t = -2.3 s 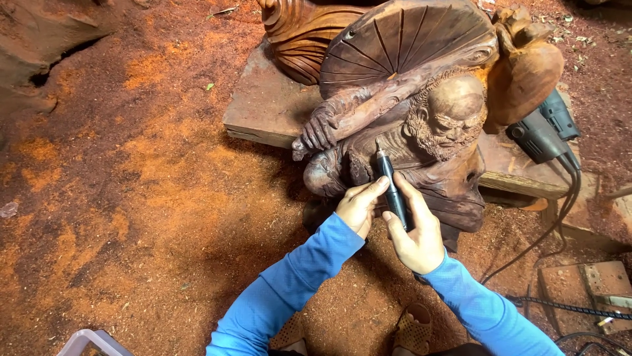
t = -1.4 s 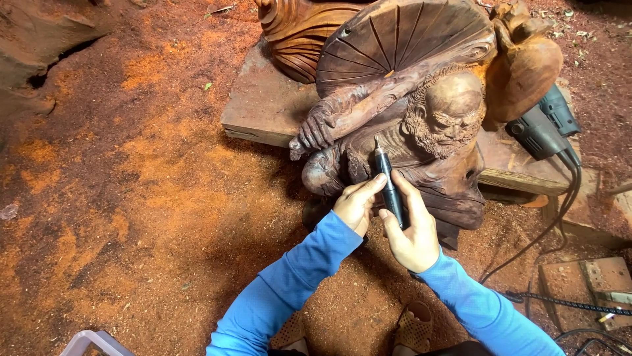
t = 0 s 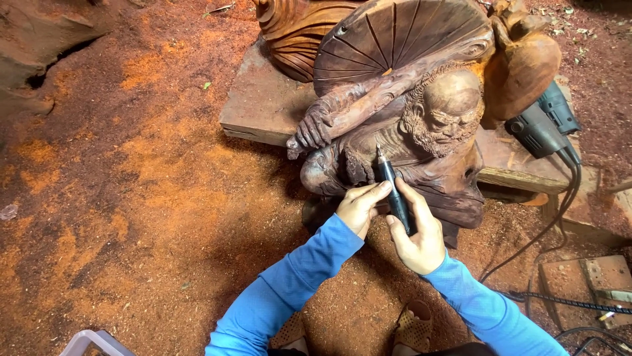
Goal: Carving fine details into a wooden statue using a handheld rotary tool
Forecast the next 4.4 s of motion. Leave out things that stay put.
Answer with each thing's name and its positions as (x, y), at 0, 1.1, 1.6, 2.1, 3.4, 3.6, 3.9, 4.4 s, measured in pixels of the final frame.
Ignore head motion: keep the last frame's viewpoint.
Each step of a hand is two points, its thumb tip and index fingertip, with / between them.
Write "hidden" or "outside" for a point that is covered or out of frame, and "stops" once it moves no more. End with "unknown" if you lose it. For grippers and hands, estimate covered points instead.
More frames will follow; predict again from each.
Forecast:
black handheld rotary tool: (394, 195) (396, 197) (398, 197) (400, 198) (406, 201) (407, 202) (411, 207) (407, 198)
left hand: (392, 184)/(395, 182) (396, 186)/(396, 185) (398, 187)/(397, 186) (400, 189)/(401, 190) (404, 195)/(408, 192) (406, 198)/(411, 195) (412, 201)/(417, 199) (404, 194)/(410, 192)
right hand: (391, 217)/(397, 180) (392, 220)/(398, 184) (393, 220)/(400, 185) (396, 222)/(404, 186) (402, 224)/(409, 192) (406, 225)/(412, 193) (409, 227)/(414, 196) (406, 220)/(408, 190)

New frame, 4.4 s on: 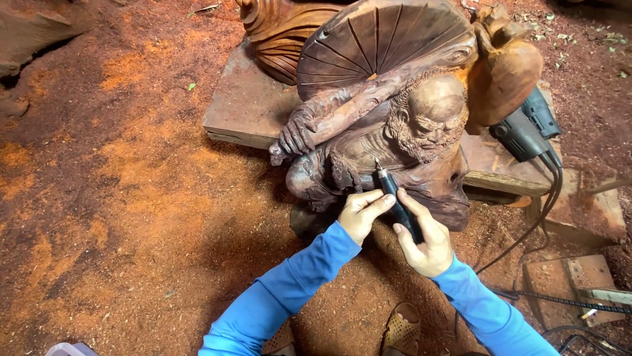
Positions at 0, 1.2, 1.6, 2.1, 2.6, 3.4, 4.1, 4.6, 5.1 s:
black handheld rotary tool: (397, 202) (399, 201) (401, 201) (405, 202) (404, 201) (407, 201) (412, 207) (401, 199) (404, 200)
left hand: (394, 198)/(400, 195) (396, 197)/(401, 195) (398, 199)/(403, 196) (401, 201)/(406, 200) (402, 196)/(408, 195) (405, 197)/(409, 196) (407, 203)/(412, 201) (399, 196)/(404, 193) (402, 198)/(406, 195)
right hand: (396, 224)/(398, 194) (401, 222)/(401, 194) (403, 224)/(402, 195) (406, 225)/(406, 197) (407, 223)/(405, 193) (409, 224)/(407, 195) (412, 229)/(412, 200) (403, 222)/(401, 193) (406, 224)/(405, 195)

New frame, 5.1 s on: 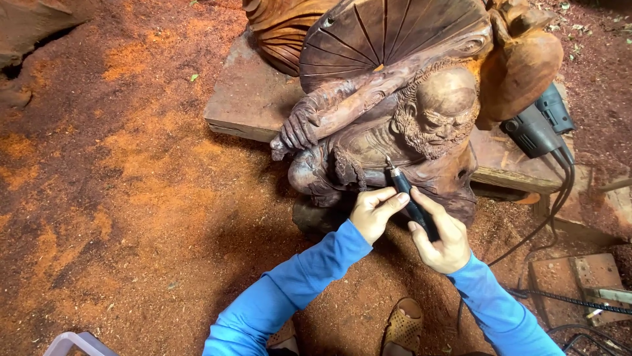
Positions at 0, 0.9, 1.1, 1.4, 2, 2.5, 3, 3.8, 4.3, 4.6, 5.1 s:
black handheld rotary tool: (410, 199) (407, 194) (407, 194) (409, 196) (409, 200) (406, 195) (409, 197) (411, 199) (418, 210) (404, 208) (383, 206)
left hand: (407, 197)/(412, 193) (404, 191)/(409, 189) (406, 190)/(410, 189) (409, 192)/(412, 189) (405, 196)/(411, 190) (405, 192)/(408, 189) (407, 194)/(411, 190) (409, 197)/(413, 193) (416, 203)/(423, 200) (402, 202)/(408, 198) (379, 203)/(387, 203)
right hand: (411, 223)/(411, 194) (410, 220)/(408, 190) (409, 221)/(408, 189) (410, 220)/(409, 190) (410, 223)/(411, 193) (405, 220)/(406, 189) (407, 221)/(410, 191) (410, 222)/(413, 193) (416, 229)/(419, 202) (402, 236)/(406, 202) (375, 242)/(393, 192)

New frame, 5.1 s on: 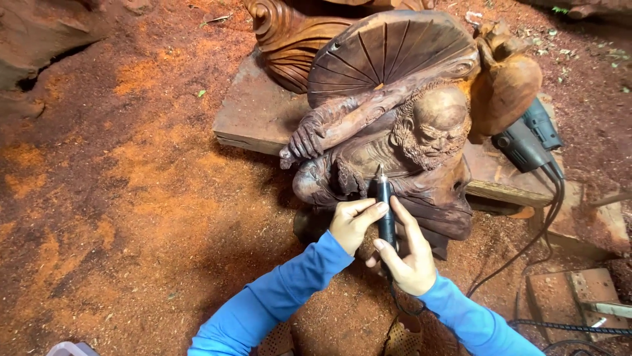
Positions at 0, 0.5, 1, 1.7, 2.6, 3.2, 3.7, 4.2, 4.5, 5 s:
black handheld rotary tool: (385, 212) (384, 212) (387, 214) (389, 214) (397, 220) (390, 196) (389, 193) (394, 205) (402, 222) (463, 213)
left hand: (382, 209)/(389, 210) (383, 205)/(389, 205) (385, 208)/(392, 207) (390, 208)/(393, 205) (394, 215)/(400, 213) (385, 184)/(393, 191) (384, 182)/(391, 187) (394, 195)/(399, 199) (401, 210)/(411, 203) (427, 187)/(445, 180)
right hand: (378, 246)/(394, 199) (376, 242)/(394, 196) (377, 244)/(397, 201) (387, 238)/(404, 201) (390, 248)/(403, 209) (389, 219)/(397, 176) (388, 218)/(396, 175) (390, 232)/(401, 190) (403, 251)/(407, 207) (449, 244)/(455, 195)

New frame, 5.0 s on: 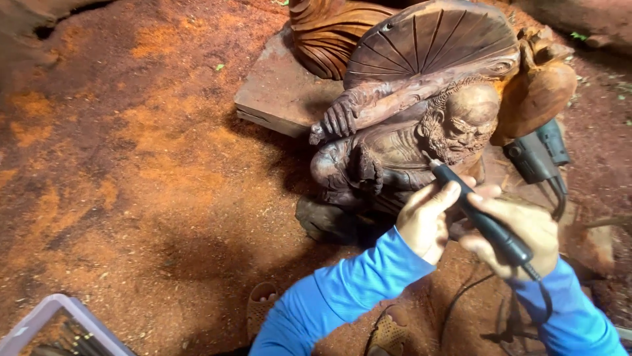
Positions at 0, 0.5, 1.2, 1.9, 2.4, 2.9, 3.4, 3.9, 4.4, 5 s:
black handheld rotary tool: (481, 215) (460, 172) (440, 141) (443, 142) (443, 141) (445, 140) (437, 153) (426, 149) stops
left hand: (451, 186)/(468, 181) (419, 154)/(440, 143) (409, 137)/(434, 125) (414, 138)/(437, 133) (413, 138)/(437, 130) (416, 139)/(435, 136) (409, 148)/(431, 135) (397, 144)/(420, 135) (394, 142)/(416, 132) (394, 143)/(416, 130)
right hand: (461, 243)/(475, 197) (453, 196)/(445, 160) (438, 161)/(422, 131) (443, 160)/(424, 134) (445, 161)/(425, 135) (446, 157)/(428, 131) (443, 170)/(423, 146) (429, 165)/(409, 140) (421, 164)/(402, 137) (423, 164)/(405, 139)

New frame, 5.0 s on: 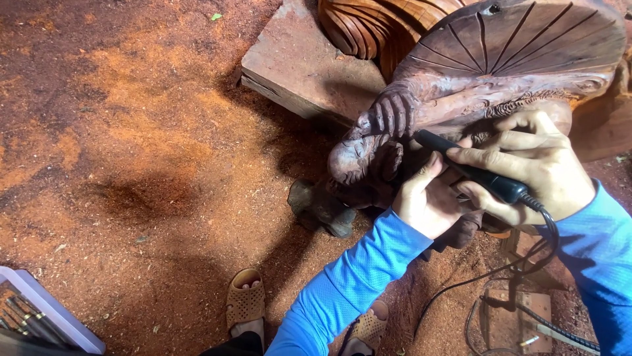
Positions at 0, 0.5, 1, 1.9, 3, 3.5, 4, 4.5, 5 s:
black handheld rotary tool: (470, 166) (463, 167) (468, 167) (472, 245) (455, 226) (448, 214) (446, 212) (445, 211) (471, 240)
left hand: (435, 154)/(465, 143) (431, 155)/(456, 148) (436, 154)/(461, 150) (451, 211)/(461, 204) (426, 193)/(441, 186) (418, 184)/(435, 177) (416, 182)/(434, 176) (416, 181)/(434, 174) (453, 209)/(471, 207)
right hand: (470, 186)/(456, 154) (461, 184)/(447, 154) (470, 182)/(456, 153) (463, 264)/(471, 231) (452, 245)/(454, 214) (445, 230)/(445, 202) (441, 227)/(442, 199) (439, 223)/(442, 196) (457, 264)/(470, 232)

